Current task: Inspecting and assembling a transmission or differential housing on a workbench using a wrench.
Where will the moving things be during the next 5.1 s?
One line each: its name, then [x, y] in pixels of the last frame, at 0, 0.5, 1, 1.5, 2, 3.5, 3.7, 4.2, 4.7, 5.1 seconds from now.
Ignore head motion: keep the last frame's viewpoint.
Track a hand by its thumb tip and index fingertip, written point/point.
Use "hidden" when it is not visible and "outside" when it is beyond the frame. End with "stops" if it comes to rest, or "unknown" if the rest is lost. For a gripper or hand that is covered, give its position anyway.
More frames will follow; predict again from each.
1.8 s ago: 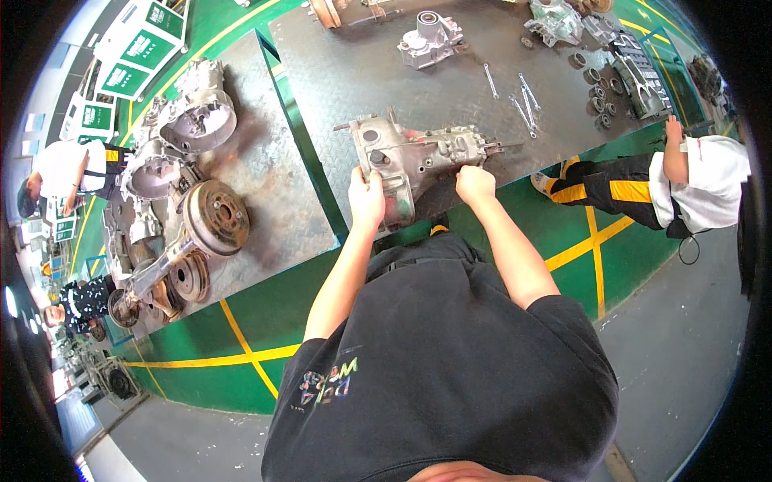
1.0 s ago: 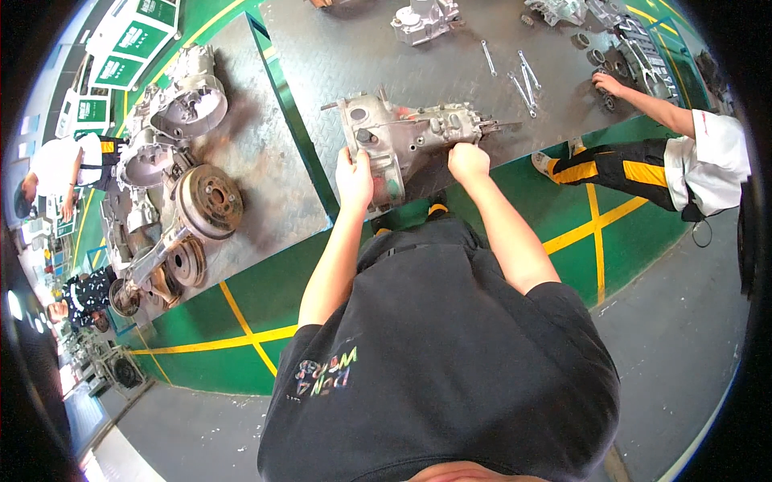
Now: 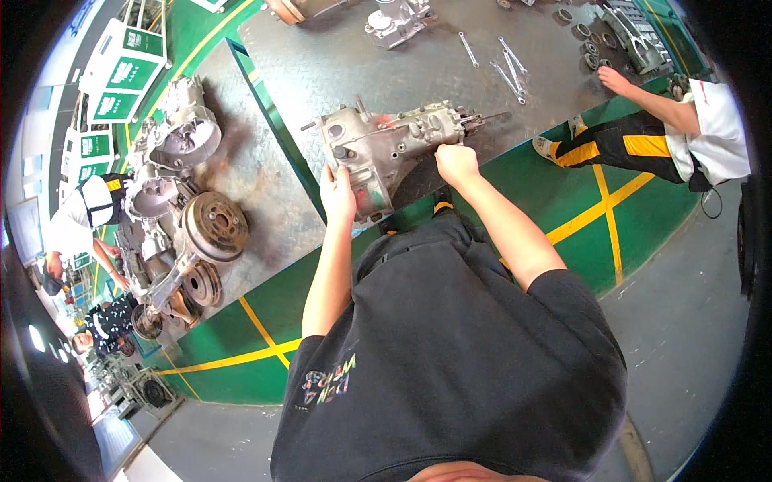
left hand: [343, 167]/[342, 161] [340, 167]/[338, 162] [348, 168]/[342, 166] [352, 162]/[348, 158] [368, 160]/[361, 156] [371, 157]/[362, 156] [372, 155]/[363, 155] [374, 155]/[366, 156] [373, 155]/[364, 156] [374, 154]/[361, 151]
right hand: [436, 156]/[445, 159] [437, 157]/[444, 159] [442, 155]/[451, 159] [442, 152]/[454, 156] [434, 179]/[447, 179] [385, 216]/[396, 214] stops

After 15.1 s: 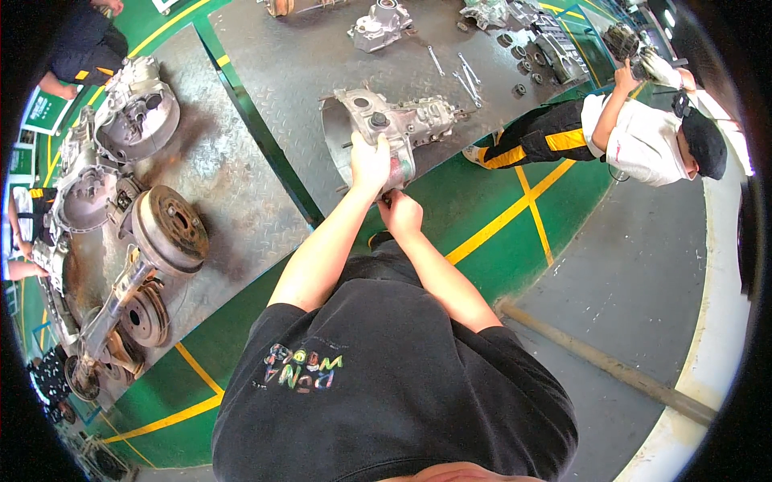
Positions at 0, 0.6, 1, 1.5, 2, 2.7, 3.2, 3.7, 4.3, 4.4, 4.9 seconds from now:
silver combination wrench: [467, 88] [467, 88] [467, 88] [467, 88] [467, 88] [461, 88] [468, 90] [510, 69] [545, 44] [543, 44] [487, 120]
left hand: [382, 136]/[366, 135] [380, 136]/[367, 135] [380, 135]/[365, 133] [375, 140]/[363, 138] [339, 165]/[322, 161] [311, 183]/[304, 193] [315, 180]/[311, 190] [320, 171]/[317, 182] [320, 173]/[315, 183] [323, 170]/[320, 182] [338, 161]/[333, 171]
right hand: [380, 201]/[386, 198] [380, 203]/[386, 199] [380, 201]/[387, 199] [418, 202]/[420, 204] [476, 146]/[475, 146] [464, 115]/[468, 116] [468, 113]/[470, 116] [509, 57]/[502, 54] [544, 34]/[529, 19] [541, 34]/[529, 20] [472, 119]/[468, 121]

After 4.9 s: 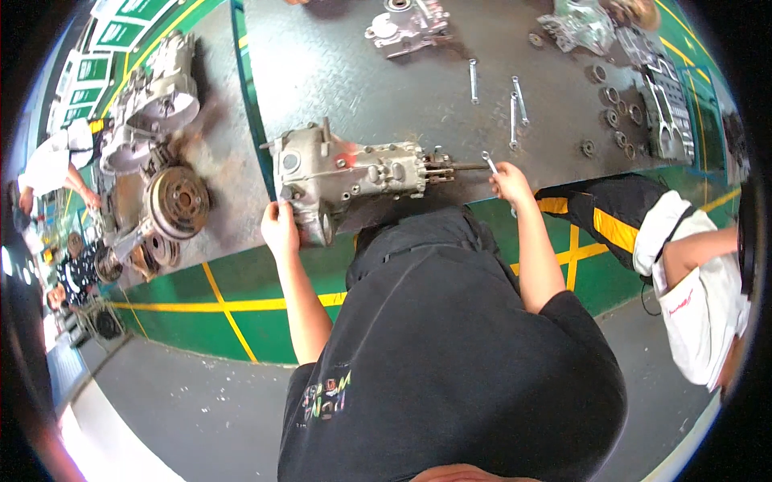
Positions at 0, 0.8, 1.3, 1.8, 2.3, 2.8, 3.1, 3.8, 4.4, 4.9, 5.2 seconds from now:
silver combination wrench: [501, 184] [413, 124] [405, 224] [400, 223] [374, 234] [393, 231] [413, 212] [377, 235] [403, 215] stops
left hand: [283, 202]/[284, 206] [292, 197]/[292, 201] [296, 195]/[301, 198] [311, 193]/[319, 184] [311, 194]/[318, 186] [310, 193]/[318, 187] [308, 194]/[318, 188] [308, 194]/[317, 190] [312, 196]/[318, 189] stops
right hand: [492, 171]/[488, 171] [405, 127]/[411, 122] [410, 217]/[416, 219] [406, 205]/[412, 221] [393, 204]/[387, 229] [400, 216]/[407, 227] [408, 200]/[427, 207] [395, 214]/[389, 226] [404, 205]/[423, 220] [403, 200]/[431, 214] [399, 199]/[432, 216]

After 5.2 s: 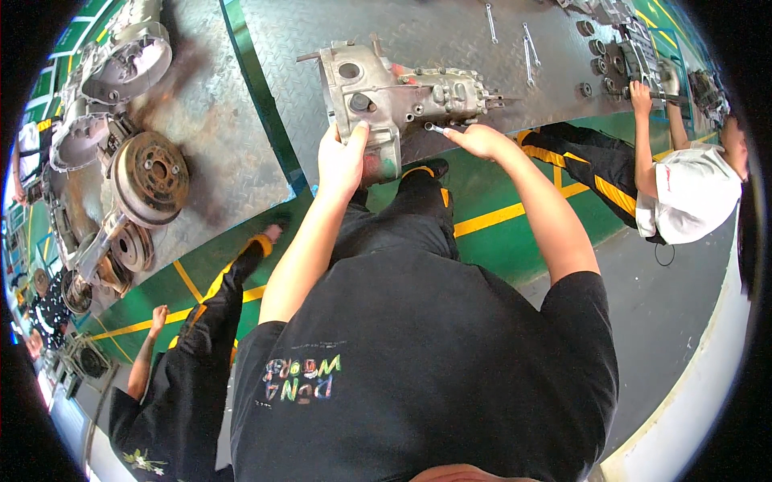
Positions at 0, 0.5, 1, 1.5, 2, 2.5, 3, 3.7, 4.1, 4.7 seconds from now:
silver combination wrench: [464, 140] [441, 162] [426, 168] [427, 167] [460, 84] [421, 50] [421, 60] [442, 98] [423, 52] [437, 89]
left hand: [364, 125]/[365, 120] [363, 124]/[363, 119] [362, 128]/[361, 124] [366, 127]/[361, 117] [350, 130]/[329, 129] [341, 137]/[329, 144] [341, 138]/[333, 143] stops
right hand: [444, 131]/[472, 149] [435, 143]/[446, 173] [427, 143]/[423, 169] [430, 147]/[422, 166] [454, 87]/[466, 94] [418, 58]/[429, 45] [413, 71]/[432, 64] [431, 92]/[453, 110] [415, 63]/[430, 49] [431, 90]/[444, 92]

